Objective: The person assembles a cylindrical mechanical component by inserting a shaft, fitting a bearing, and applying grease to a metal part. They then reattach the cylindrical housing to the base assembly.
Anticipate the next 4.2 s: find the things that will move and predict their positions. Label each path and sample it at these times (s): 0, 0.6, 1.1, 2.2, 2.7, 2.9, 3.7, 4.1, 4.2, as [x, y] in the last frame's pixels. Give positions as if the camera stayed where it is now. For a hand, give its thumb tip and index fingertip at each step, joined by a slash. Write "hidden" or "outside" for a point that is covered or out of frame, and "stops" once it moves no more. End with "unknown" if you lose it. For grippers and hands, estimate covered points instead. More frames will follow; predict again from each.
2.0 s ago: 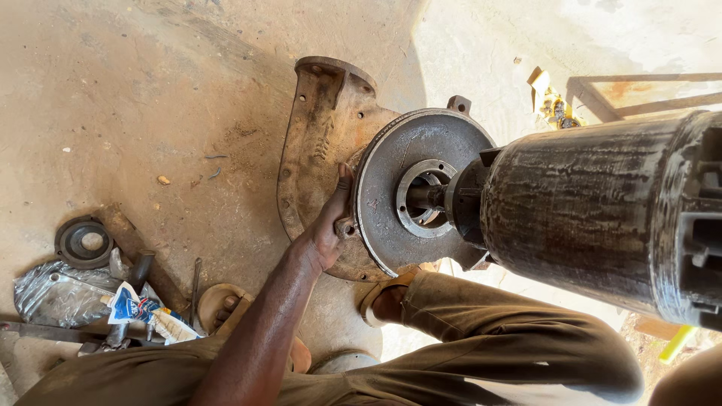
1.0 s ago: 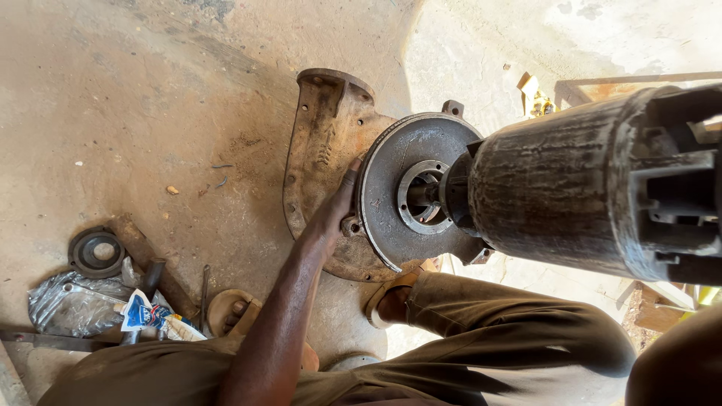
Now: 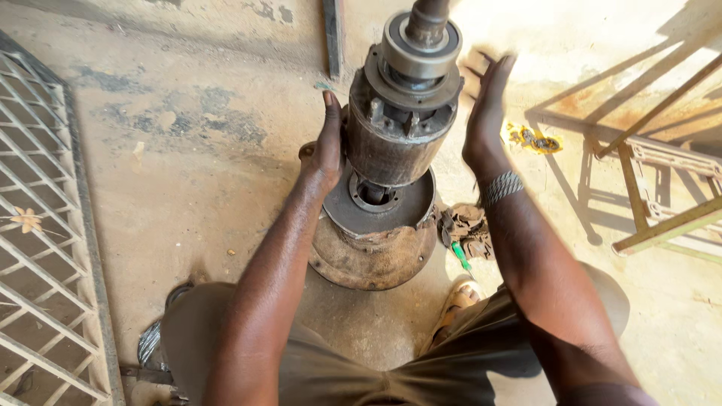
metal motor rotor with shaft and bearings: [400, 118] [418, 135] [429, 152] [459, 95] [518, 104] [495, 110] [399, 142] [389, 153] [387, 155]
left hand: [326, 98]/[355, 98] [346, 119]/[371, 147] [347, 139]/[378, 143] [338, 76]/[373, 96] [440, 46]/[418, 87] [446, 59]/[408, 89] [373, 103]/[343, 126] [367, 117]/[335, 137] [368, 121]/[334, 136]

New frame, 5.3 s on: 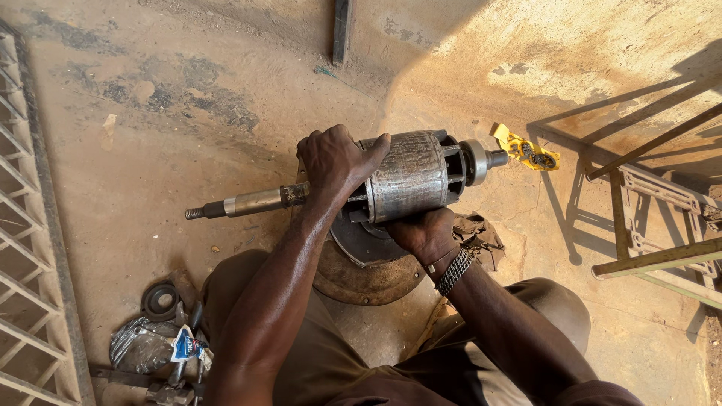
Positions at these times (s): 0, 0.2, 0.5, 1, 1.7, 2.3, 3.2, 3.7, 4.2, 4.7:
metal motor rotor with shaft and bearings: [400, 176] [402, 176] [405, 177] [402, 175] [405, 190] [407, 193] stops
left hand: [388, 142]/[346, 148] [387, 143]/[345, 146] [389, 143]/[345, 141] [385, 137]/[344, 127] [376, 256]/[377, 187] [369, 242]/[387, 189] [332, 243]/[327, 236] [343, 262]/[340, 259] [346, 255]/[345, 254] [349, 233]/[349, 233]
right hand: [438, 193]/[398, 183] [436, 188]/[397, 181] [436, 190]/[400, 182] [444, 212]/[424, 215] [464, 208]/[446, 207] [455, 217]/[436, 215] [395, 249]/[392, 232] [411, 282]/[407, 262] [415, 282]/[409, 260] [431, 280]/[424, 256]

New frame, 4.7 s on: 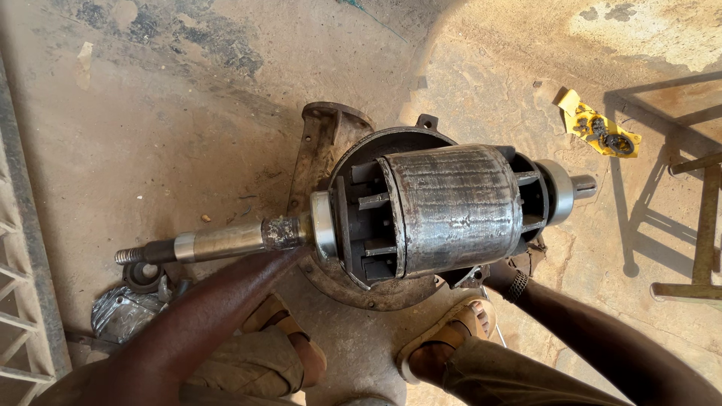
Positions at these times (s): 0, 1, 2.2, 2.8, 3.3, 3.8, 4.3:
metal motor rotor with shaft and bearings: [442, 211] [442, 211] [415, 204] [432, 195] stops
small black seal ring: hidden [293, 288] [196, 212] [196, 224] [206, 221] [191, 225] [201, 217]
left hand: [360, 213]/[361, 212] [283, 289]/[297, 269] [155, 220]/[128, 197] [166, 229]/[192, 188] [183, 213]/[204, 191] [179, 243]/[164, 205] [194, 229]/[191, 196]
right hand: [451, 274]/[446, 245] [468, 250]/[472, 195] [417, 252]/[405, 145] [452, 249]/[444, 139] [451, 253]/[445, 147] [453, 247]/[445, 141] [451, 245]/[443, 141]

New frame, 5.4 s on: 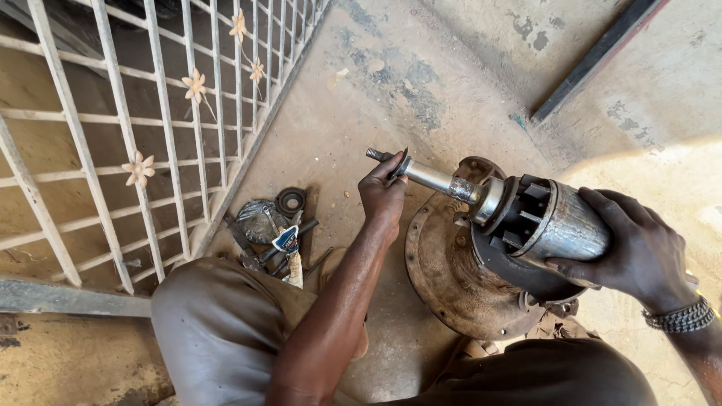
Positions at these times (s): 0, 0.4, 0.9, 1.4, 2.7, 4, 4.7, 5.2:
metal motor rotor with shaft and bearings: [555, 223] [564, 224] [561, 230] [565, 231] [560, 225] [565, 228] [567, 229] [576, 227]
small black seal ring: [402, 166] [408, 159] [406, 174] [405, 184] [431, 203] [406, 187] [339, 139] [378, 142]
left hand: [406, 180]/[402, 154] [409, 186]/[404, 146] [389, 178]/[398, 162] [382, 208]/[402, 191] [412, 216]/[454, 156] [396, 201]/[410, 172] [342, 169]/[347, 155] [396, 151]/[390, 130]
right hand: [554, 270]/[587, 193] [560, 256]/[592, 189] [560, 276]/[595, 200] [556, 287]/[596, 209] [540, 288]/[580, 213] [550, 278]/[597, 211] [553, 284]/[601, 212] [410, 239]/[482, 208]

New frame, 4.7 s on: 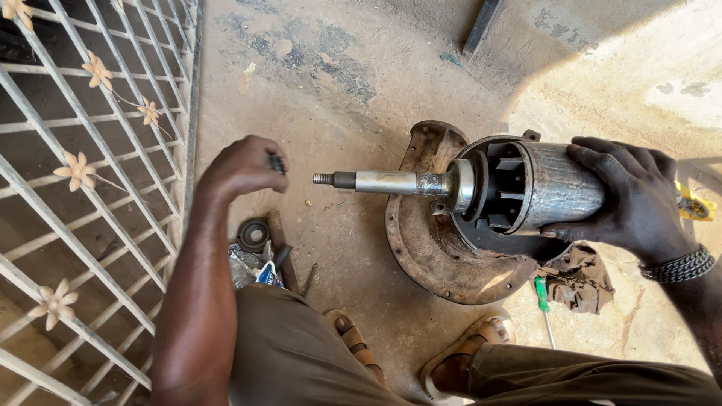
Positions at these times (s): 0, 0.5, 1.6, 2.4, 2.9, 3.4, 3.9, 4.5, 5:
small black seal ring: [276, 164] [321, 158] [326, 157] [331, 163] [331, 164] [328, 164] [327, 161] [300, 148] [271, 144]
left hand: [294, 194]/[292, 176] [345, 161]/[329, 140] [348, 159]/[337, 143] [353, 169]/[342, 150] [353, 170]/[343, 151] [351, 171]/[341, 153] [349, 166]/[340, 150] [319, 148]/[309, 136] [293, 141]/[283, 130]
right hand: [547, 239]/[572, 152] [393, 241]/[455, 188] [407, 217]/[452, 168] [399, 210]/[461, 192] [349, 208]/[378, 184] [453, 220]/[440, 183] [388, 247]/[429, 189] [362, 234]/[376, 188] [363, 254]/[395, 199]

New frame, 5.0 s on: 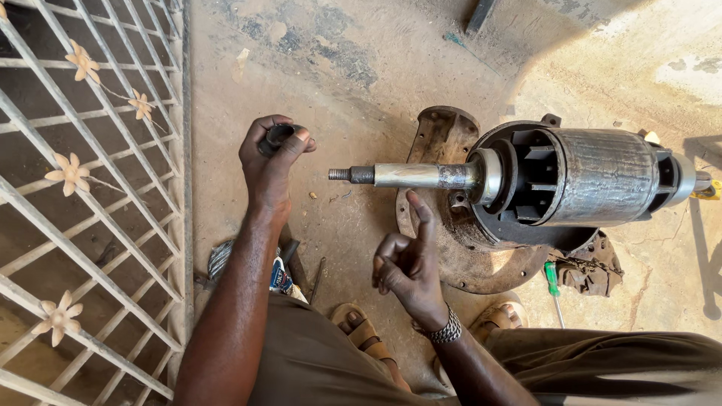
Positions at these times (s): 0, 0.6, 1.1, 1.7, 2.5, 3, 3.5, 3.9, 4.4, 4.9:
small black seal ring: [278, 138] [283, 138] [275, 137] [259, 139] [263, 143] [259, 140] [291, 148] [282, 147] [279, 148] [294, 187]
left hand: [302, 133]/[290, 122] [306, 136]/[292, 125] [299, 133]/[287, 124] [283, 135]/[269, 127] [282, 140]/[269, 132] [282, 137]/[270, 128] [313, 149]/[298, 135] [304, 146]/[290, 135] [300, 150]/[287, 138] [309, 202]/[296, 170]
right hand: [381, 251]/[410, 192] [385, 214]/[403, 174] [400, 233]/[390, 186] [376, 195]/[405, 152] [356, 195]/[358, 159] [393, 207]/[426, 159] [412, 206]/[415, 163] [392, 211]/[372, 180] [382, 209]/[410, 165] [379, 206]/[407, 173]

